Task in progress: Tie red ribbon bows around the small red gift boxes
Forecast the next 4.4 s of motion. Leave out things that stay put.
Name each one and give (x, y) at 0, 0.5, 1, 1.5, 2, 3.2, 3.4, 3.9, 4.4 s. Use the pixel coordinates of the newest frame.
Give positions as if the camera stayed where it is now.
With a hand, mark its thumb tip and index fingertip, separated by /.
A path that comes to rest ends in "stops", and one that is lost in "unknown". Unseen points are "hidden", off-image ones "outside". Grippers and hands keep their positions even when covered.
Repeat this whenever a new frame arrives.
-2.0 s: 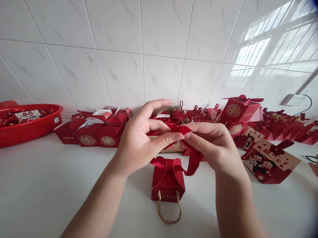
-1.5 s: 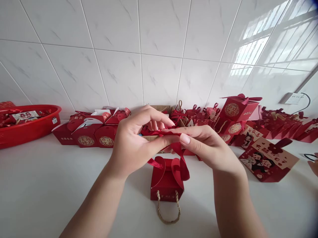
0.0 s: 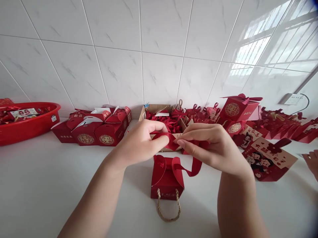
small red gift box with rope handle: (167, 178) (167, 178) (167, 178) (167, 178) (167, 178) (167, 178) (167, 178) (167, 178) (168, 186)
red satin ribbon: (172, 141) (172, 137) (171, 134) (173, 130) (176, 123) (169, 171) (168, 170) (168, 172) (168, 176)
left hand: (164, 138)/(167, 146) (174, 127)/(156, 142) unknown
right hand: (181, 146)/(176, 150) (181, 141)/(174, 145) (183, 134)/(176, 137) (185, 131)/(177, 129) (190, 123)/(183, 124) (232, 177)/(231, 186) (229, 176)/(229, 186) (175, 172)/(174, 155) (169, 192)/(165, 165)

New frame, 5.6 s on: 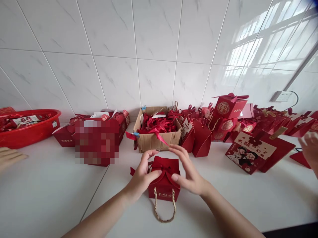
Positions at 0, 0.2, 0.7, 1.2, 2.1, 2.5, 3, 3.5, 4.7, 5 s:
red satin ribbon: (165, 170) (167, 169) (167, 169) (168, 170) (167, 170) (169, 168) (171, 164) (173, 157) stops
left hand: (159, 169)/(157, 154) (148, 165)/(150, 152) (159, 161)/(154, 171) (161, 165)/(150, 175) (159, 165)/(145, 172) (158, 163)/(145, 171) (157, 161)/(154, 159) (178, 150)/(175, 149) (172, 147)/(174, 148) (173, 147)/(174, 148)
right hand: (171, 176)/(169, 152) (183, 154)/(184, 157) (178, 166)/(183, 178) (181, 179)/(184, 179) (183, 176)/(187, 178) (184, 170)/(190, 170) (187, 155)/(189, 153) (178, 157)/(177, 147) (173, 157)/(171, 149) (172, 158)/(171, 160)

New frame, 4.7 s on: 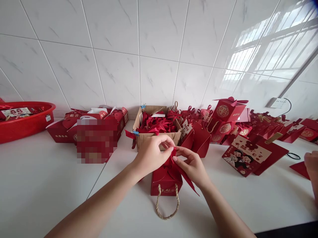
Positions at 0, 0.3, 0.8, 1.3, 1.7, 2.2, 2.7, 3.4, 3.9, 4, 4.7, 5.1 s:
red satin ribbon: (173, 159) (173, 159) (171, 164) (166, 164) (173, 165) (169, 164) (167, 162) (166, 164) (165, 166) (165, 166) (164, 165) (165, 163)
left hand: (173, 147)/(175, 149) (174, 148)/(175, 149) (157, 162)/(151, 161) (161, 162)/(155, 172) (184, 152)/(183, 160) (173, 156)/(172, 153) (165, 163)/(166, 161) (165, 164)/(166, 161) (165, 164)/(165, 162) (165, 164)/(166, 162) (162, 161)/(161, 161) (162, 165)/(165, 167)
right hand: (173, 157)/(171, 149) (173, 158)/(171, 160) (173, 161)/(170, 166) (169, 163)/(164, 163) (170, 167)/(170, 171) (168, 163)/(166, 170) (168, 161)/(168, 166) (170, 165)/(167, 163) (167, 169)/(165, 168) (167, 168)/(165, 169) (166, 163)/(168, 177) (168, 162)/(166, 173)

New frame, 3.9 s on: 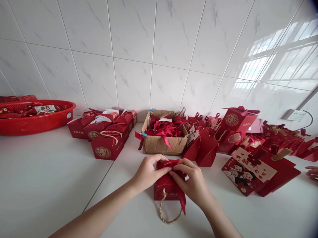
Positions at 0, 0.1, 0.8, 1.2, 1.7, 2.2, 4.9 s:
right hand: (172, 172)/(170, 171) (173, 171)/(170, 172) (172, 166)/(173, 180) (174, 165)/(171, 176) (181, 167)/(179, 167) (168, 166)/(169, 165) (185, 174)/(168, 183)

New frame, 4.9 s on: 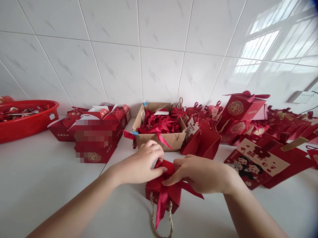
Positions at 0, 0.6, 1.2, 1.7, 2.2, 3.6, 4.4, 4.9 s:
red satin ribbon: (164, 178) (171, 173) (172, 175) (173, 176) (168, 181) (168, 181) (171, 182) (166, 184)
left hand: (165, 169)/(160, 168) (172, 167)/(156, 171) (173, 172)/(161, 177) (171, 170)/(158, 179) (168, 167)/(159, 178) (169, 168)/(156, 179) (171, 177)/(153, 182) (150, 149)/(156, 165)
right hand: (184, 178)/(163, 191) (187, 173)/(178, 173) (178, 173)/(173, 168) (179, 171)/(176, 169) (166, 181)/(168, 179) (183, 190)/(192, 184) (182, 175)/(189, 174) (193, 188)/(169, 151)

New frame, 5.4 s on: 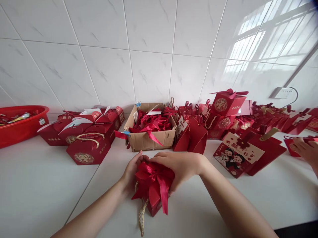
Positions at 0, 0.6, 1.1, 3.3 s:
small red gift box with rope handle: (155, 188) (241, 103) hidden (204, 136)
red satin ribbon: (154, 176) (250, 86) hidden (207, 128)
left hand: (145, 151)/(148, 161) (164, 165)/(163, 170) (164, 169)/(163, 171) (155, 169)/(157, 167)
right hand: (170, 199)/(148, 166) (240, 107)/(288, 70) unknown

